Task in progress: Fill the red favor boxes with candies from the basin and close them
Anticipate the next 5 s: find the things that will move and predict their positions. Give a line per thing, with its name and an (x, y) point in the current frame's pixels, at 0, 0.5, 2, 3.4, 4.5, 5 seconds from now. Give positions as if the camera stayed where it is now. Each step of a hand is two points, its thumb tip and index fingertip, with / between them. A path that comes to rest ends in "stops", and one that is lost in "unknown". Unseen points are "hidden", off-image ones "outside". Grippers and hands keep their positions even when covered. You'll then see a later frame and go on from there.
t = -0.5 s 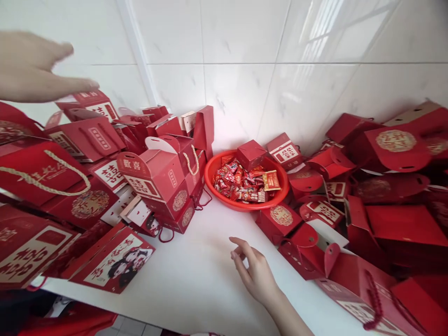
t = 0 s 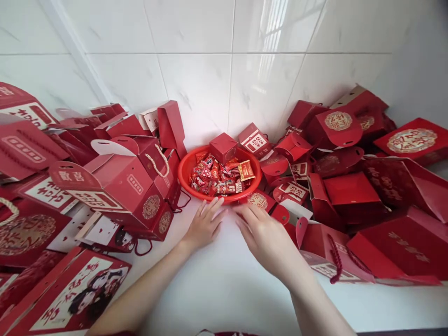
small red favor box with white interior: (223, 147) (223, 147) (200, 253) (210, 242) (219, 242) (218, 241)
left hand: (219, 226)/(235, 214) (215, 230)/(228, 214) (185, 224)/(184, 210) (214, 256)/(216, 214) (217, 239)/(219, 235) (204, 240)/(211, 246)
right hand: (240, 223)/(234, 219) (208, 185)/(210, 179) (220, 223)/(218, 234) (209, 260)/(221, 260) (232, 228)/(235, 236) (230, 225)/(233, 240)

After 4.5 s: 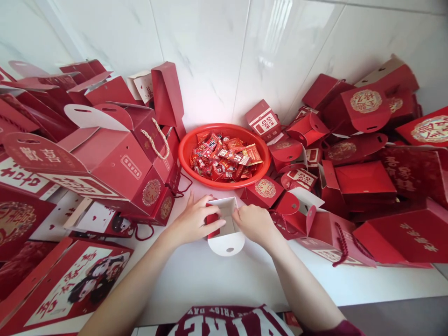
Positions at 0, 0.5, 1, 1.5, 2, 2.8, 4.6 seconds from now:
small red favor box with white interior: (224, 224) (223, 223) (221, 219) (222, 222) (220, 225) (222, 216) (217, 214)
left hand: (224, 222)/(225, 218) (209, 223)/(217, 229) (206, 217)/(203, 217) (194, 223)/(211, 211) (220, 249)/(211, 205) (224, 241)/(215, 199) (214, 236)/(211, 202)
right hand: (238, 211)/(240, 218) (236, 208)/(238, 221) (236, 209)/(238, 225) (227, 224)/(224, 202) (227, 251)/(229, 196) (224, 244)/(237, 188) (230, 143)/(234, 139)

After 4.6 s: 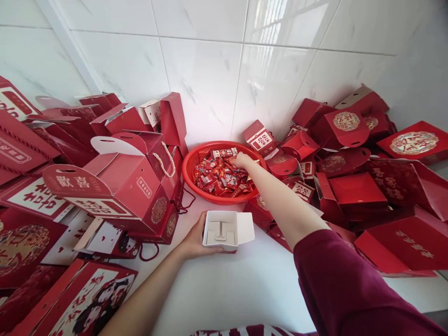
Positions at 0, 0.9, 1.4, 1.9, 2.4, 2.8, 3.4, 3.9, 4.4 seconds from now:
small red favor box with white interior: (223, 231) (228, 229) (237, 234) stops
large red snack packet: hidden (229, 179) (239, 181) (237, 182) (235, 181) (236, 197) (238, 198) (233, 199) (234, 200)
left hand: (222, 253)/(216, 218) (224, 255)/(217, 209) (234, 200)/(233, 195) (229, 191)/(227, 197) (232, 193)/(233, 198) (235, 201)/(237, 206) (241, 216)/(240, 213) (233, 199)/(223, 206) (235, 203)/(230, 198)
right hand: (231, 159)/(235, 156) (231, 179)/(237, 185) (248, 185)/(246, 185) (232, 199)/(229, 205) (238, 192)/(230, 208) (246, 186)/(242, 196) (245, 191)/(240, 194) (241, 195)/(238, 192) (242, 193)/(240, 196)

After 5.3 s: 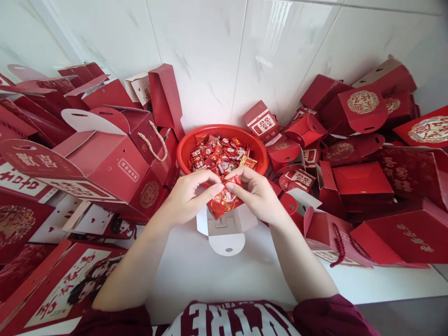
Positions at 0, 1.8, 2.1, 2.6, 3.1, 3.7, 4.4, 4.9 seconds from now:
large red snack packet: (223, 198) (217, 220) stops
small red wrapped candy: hidden hidden hidden (226, 173) (215, 167) hidden hidden hidden
left hand: (220, 186)/(220, 187) (213, 245)/(217, 211) (213, 244)/(216, 211) (213, 242)/(216, 210) (217, 241)/(218, 212) (220, 239)/(222, 212) (213, 242)/(215, 210) (212, 240)/(214, 211)
right hand: (229, 184)/(228, 182) (223, 171)/(224, 166) (220, 186)/(220, 185) (234, 178)/(225, 175) (224, 168)/(221, 166) (233, 177)/(227, 183) (223, 161)/(207, 157) (221, 181)/(210, 168)

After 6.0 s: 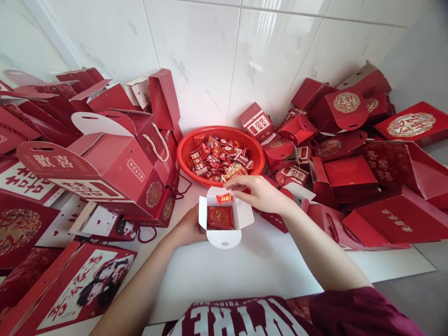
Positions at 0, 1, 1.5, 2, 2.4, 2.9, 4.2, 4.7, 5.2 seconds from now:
small red favor box with white interior: (223, 218) (220, 217) (221, 222) (222, 226) (210, 235) (198, 254) hidden hidden (50, 78)
left hand: (226, 237)/(227, 206) (217, 238)/(219, 210) (213, 229)/(207, 198) (209, 225)/(218, 207) (226, 255)/(214, 218) (201, 273)/(207, 237) unknown
right hand: (234, 191)/(226, 189) (232, 256)/(230, 221) (235, 238)/(242, 203) (234, 237)/(229, 220) (230, 258)/(217, 242) (240, 235)/(233, 236) (241, 228)/(237, 233) (239, 225)/(237, 231) (258, 231)/(251, 225)

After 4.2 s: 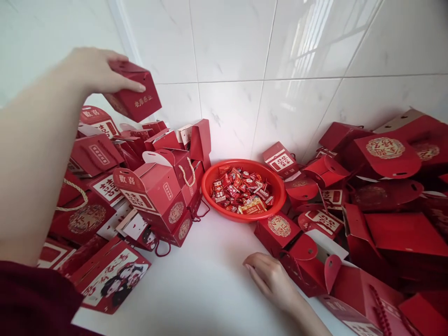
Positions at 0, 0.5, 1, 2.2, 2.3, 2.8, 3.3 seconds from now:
small red favor box with round gold emblem: (277, 231) (277, 231) (277, 231) (248, 258) (236, 256) (218, 279) (228, 253)
right hand: (250, 266)/(245, 271) (249, 263)/(246, 268) (266, 274)/(259, 265) (259, 258)/(251, 230) (258, 245)/(248, 232) (246, 244)/(243, 231) (244, 243)/(243, 257)

